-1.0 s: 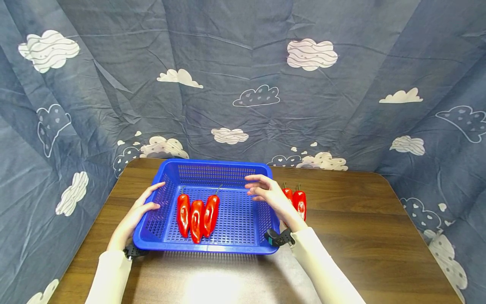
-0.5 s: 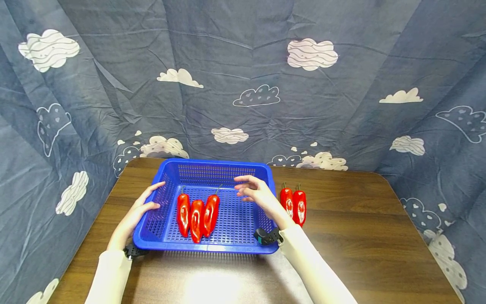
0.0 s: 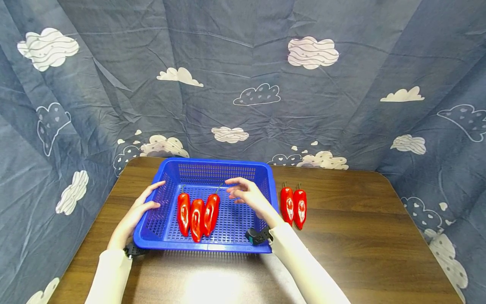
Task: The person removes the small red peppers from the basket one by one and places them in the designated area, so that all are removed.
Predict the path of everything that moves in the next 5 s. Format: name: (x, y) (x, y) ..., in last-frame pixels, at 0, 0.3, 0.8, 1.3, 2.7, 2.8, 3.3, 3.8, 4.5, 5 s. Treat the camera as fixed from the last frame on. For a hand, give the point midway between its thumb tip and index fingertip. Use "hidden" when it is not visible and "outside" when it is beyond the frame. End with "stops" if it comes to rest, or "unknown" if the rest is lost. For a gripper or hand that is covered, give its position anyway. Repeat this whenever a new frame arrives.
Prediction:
right hand: (236, 188) (233, 189) (230, 189) (226, 191) (220, 202) (220, 204) (218, 206) (218, 205) (220, 195) (223, 192)

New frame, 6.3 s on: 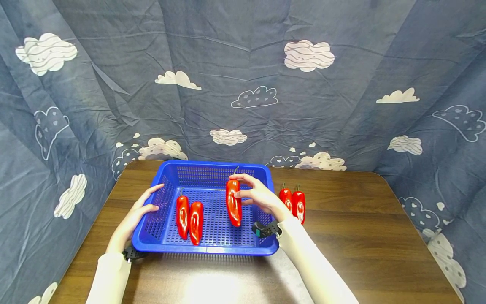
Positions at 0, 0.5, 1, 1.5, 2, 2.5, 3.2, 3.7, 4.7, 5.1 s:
small red pepper: (233, 203) (241, 202) (250, 201) (257, 199) (265, 198) (274, 198) (285, 200) (293, 200) (306, 202) (313, 204)
right hand: (239, 186) (247, 185) (256, 184) (263, 182) (273, 182) (280, 182) (290, 182) (298, 182) (312, 185) (320, 188)

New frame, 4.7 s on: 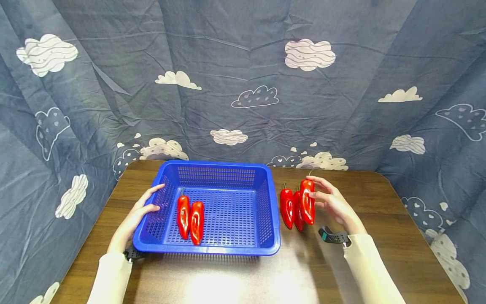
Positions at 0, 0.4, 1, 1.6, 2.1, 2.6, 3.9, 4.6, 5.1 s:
small red pepper: (307, 202) (313, 204) (318, 208) (317, 209) (315, 210) (312, 210) stops
right hand: (314, 185) (321, 188) (325, 192) (324, 194) (321, 195) (320, 196) (320, 196) (320, 197) (324, 193)

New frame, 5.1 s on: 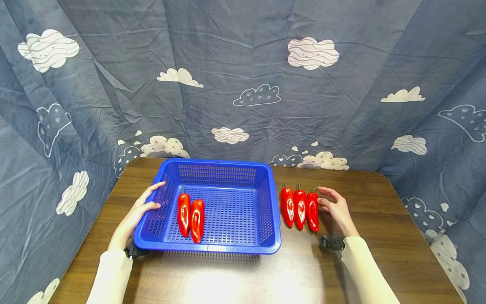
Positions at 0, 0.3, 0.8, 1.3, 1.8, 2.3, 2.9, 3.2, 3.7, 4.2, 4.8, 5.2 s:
right hand: (325, 193) (323, 191) (316, 190) (309, 187) (301, 183) (293, 183) (282, 182) (275, 182) (266, 182) (257, 182) (243, 184) (237, 186)

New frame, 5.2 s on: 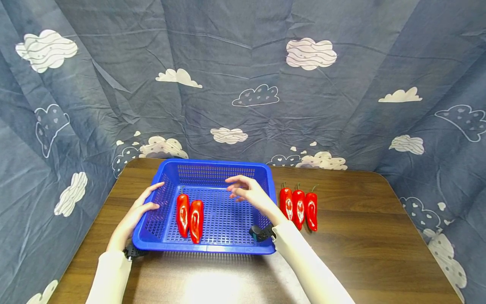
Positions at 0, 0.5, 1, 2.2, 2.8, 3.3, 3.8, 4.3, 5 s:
small red pepper: (196, 221) (196, 221) (196, 221) (196, 221) (196, 221) (197, 222) (197, 221) (198, 219) (203, 211)
right hand: (236, 186) (228, 188) (222, 192) (210, 202) (207, 205) (207, 207) (207, 206) (206, 203) (209, 196)

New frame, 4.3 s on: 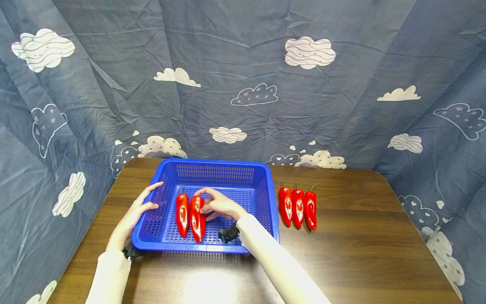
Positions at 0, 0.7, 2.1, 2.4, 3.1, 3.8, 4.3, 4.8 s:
small red pepper: (197, 219) (202, 211) (219, 200) (223, 198) (236, 196) (247, 196) (253, 194) (261, 193)
right hand: (205, 203) (208, 196) (224, 185) (229, 182) (242, 180) (253, 179) (260, 178) (268, 178)

